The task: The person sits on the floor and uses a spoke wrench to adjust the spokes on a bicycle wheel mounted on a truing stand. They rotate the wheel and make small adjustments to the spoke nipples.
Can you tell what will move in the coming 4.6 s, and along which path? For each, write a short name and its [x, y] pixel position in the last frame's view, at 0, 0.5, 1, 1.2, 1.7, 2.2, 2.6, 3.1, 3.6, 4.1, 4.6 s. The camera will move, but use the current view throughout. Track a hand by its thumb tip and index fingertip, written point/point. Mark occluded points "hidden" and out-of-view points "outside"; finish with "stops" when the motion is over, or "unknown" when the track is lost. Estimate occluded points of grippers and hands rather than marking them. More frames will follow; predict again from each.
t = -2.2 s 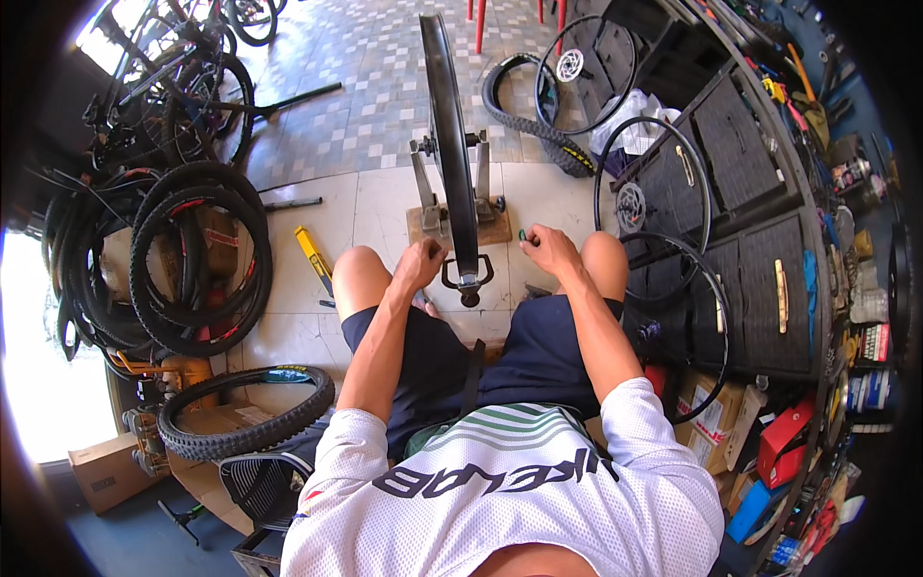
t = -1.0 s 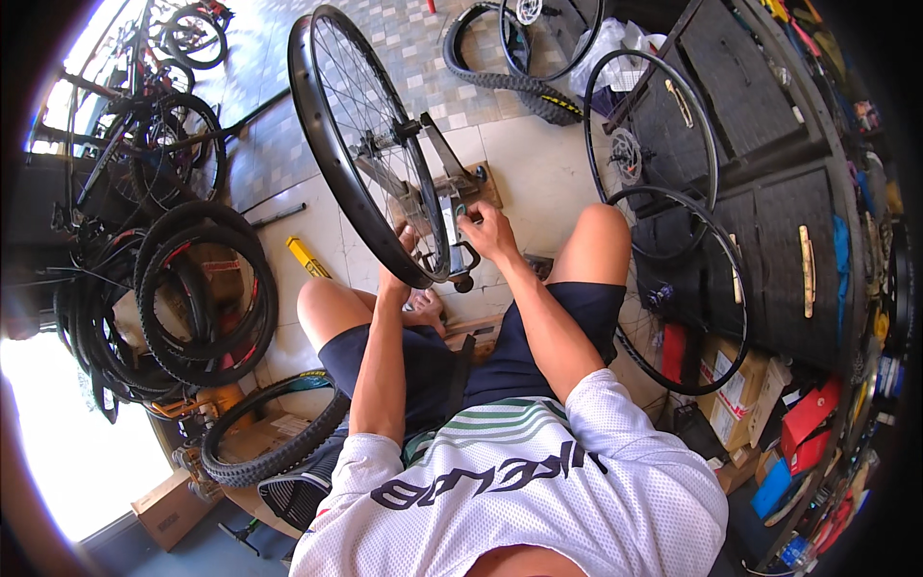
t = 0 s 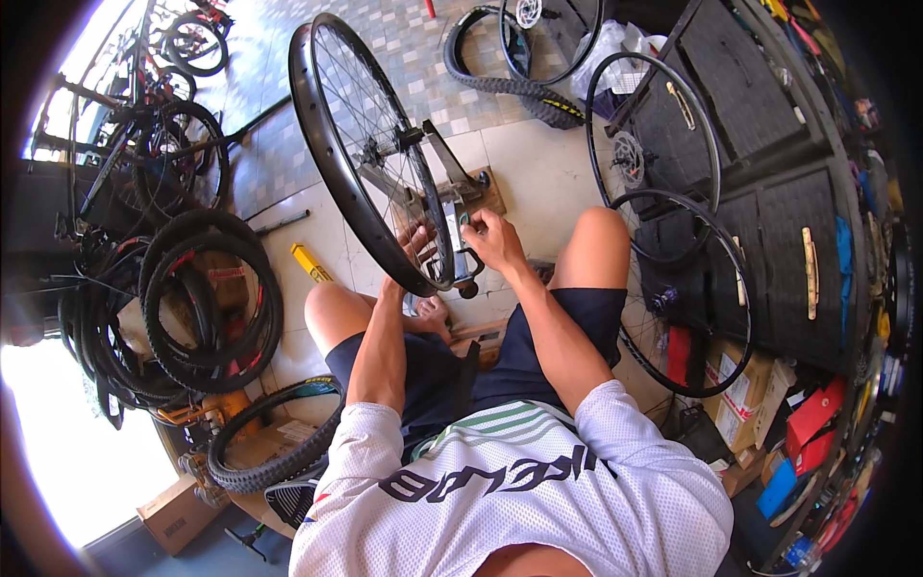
small green spoke wrench: [464, 221] [460, 223] [463, 226] [464, 228] [464, 229] [464, 230] [463, 231] [458, 238] [456, 237] [445, 253] [439, 257]
left hand: [419, 227]/[425, 221] [419, 226]/[423, 224] [413, 230]/[413, 225] [423, 231]/[423, 224] [407, 229]/[415, 225] [420, 227]/[426, 225] [413, 228]/[424, 225] [419, 232]/[417, 226] [424, 228]/[417, 226] [435, 240]/[433, 242] [432, 246]/[438, 254]
right hand: [464, 227]/[474, 227] [458, 232]/[467, 230] [463, 235]/[473, 233] [464, 236]/[475, 234] [463, 237]/[472, 235] [464, 238]/[474, 236] [462, 238]/[472, 236] [458, 246]/[468, 243] [455, 246]/[464, 242] [445, 256]/[454, 254] [437, 262]/[446, 256]

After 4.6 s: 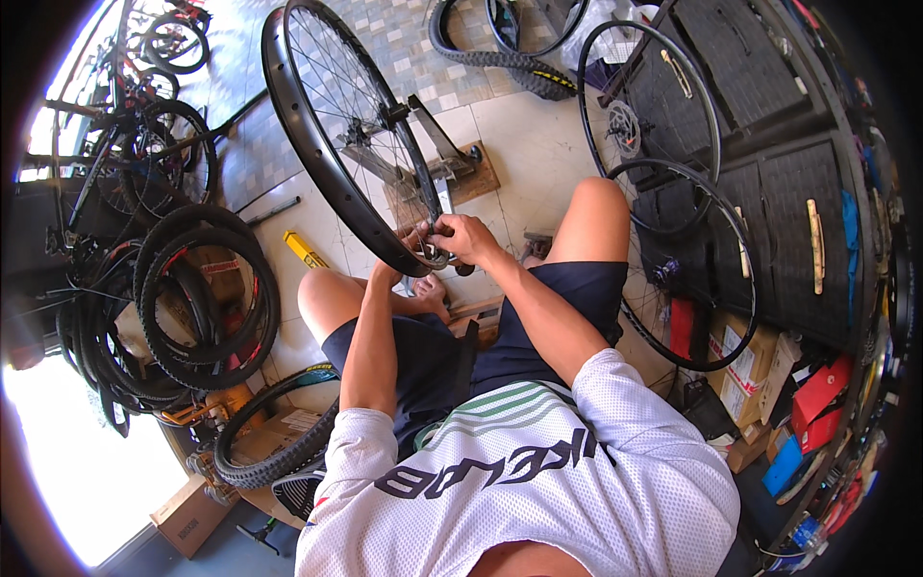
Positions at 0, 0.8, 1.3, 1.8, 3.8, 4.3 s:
small green spoke wrench: [433, 234] [437, 225] [443, 219] [446, 215] [436, 215] [423, 225]
left hand: [425, 223]/[432, 231] [419, 214]/[422, 214] [410, 203]/[415, 203] [407, 204]/[413, 208] [412, 210]/[412, 212] [416, 213]/[414, 213]
right hand: [431, 239]/[440, 232] [441, 230]/[446, 225] [444, 228]/[455, 225] [446, 220]/[454, 217] [443, 220]/[436, 214] [429, 233]/[425, 229]

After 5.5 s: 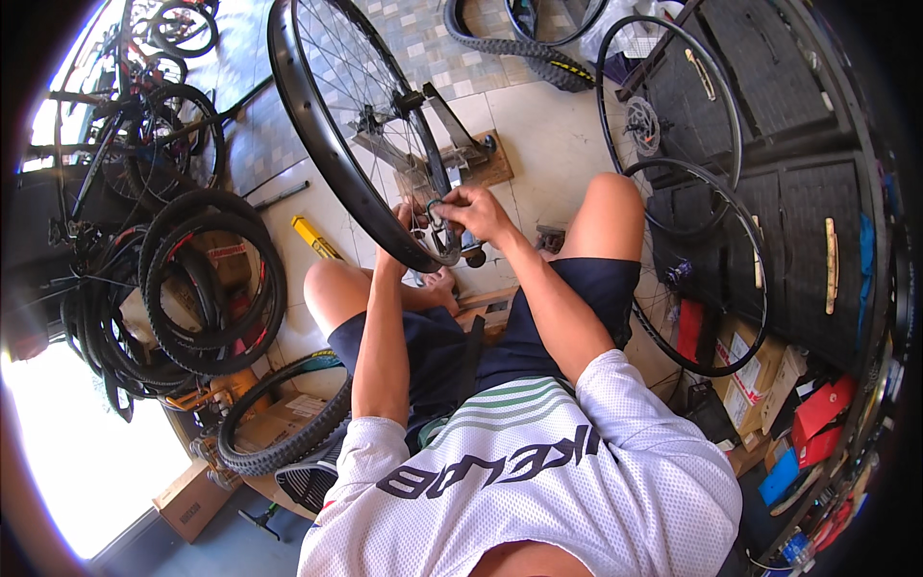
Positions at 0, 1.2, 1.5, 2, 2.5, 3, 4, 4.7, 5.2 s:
left hand: [413, 201]/[421, 206] [432, 203]/[426, 206] stops
right hand: [440, 213]/[442, 211] [435, 231]/[445, 226] [436, 229]/[448, 223] [456, 211]/[449, 207] [442, 225]/[436, 219] [431, 233]/[443, 223] [445, 216]/[442, 214] [435, 228]/[441, 230] [435, 229]/[445, 220]

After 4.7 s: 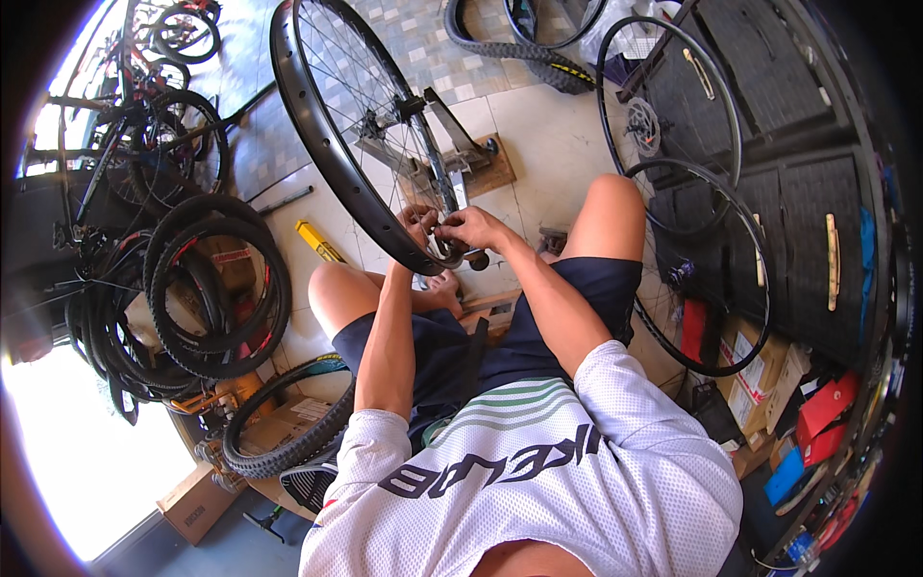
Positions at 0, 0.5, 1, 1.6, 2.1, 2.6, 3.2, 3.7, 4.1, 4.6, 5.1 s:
small green spoke wrench: [436, 226] [439, 221] [448, 212] [436, 220] [434, 228] [439, 220] [445, 217] [435, 225] [430, 227] [435, 219] [441, 218]
right hand: [436, 232]/[442, 234] [436, 233]/[446, 224] [453, 217]/[448, 211] [446, 227]/[438, 221] [437, 234]/[434, 237] [442, 224]/[441, 220] [453, 223]/[442, 218] [438, 227]/[434, 231] [430, 234]/[440, 235] [441, 225]/[446, 219] [446, 225]/[439, 223]

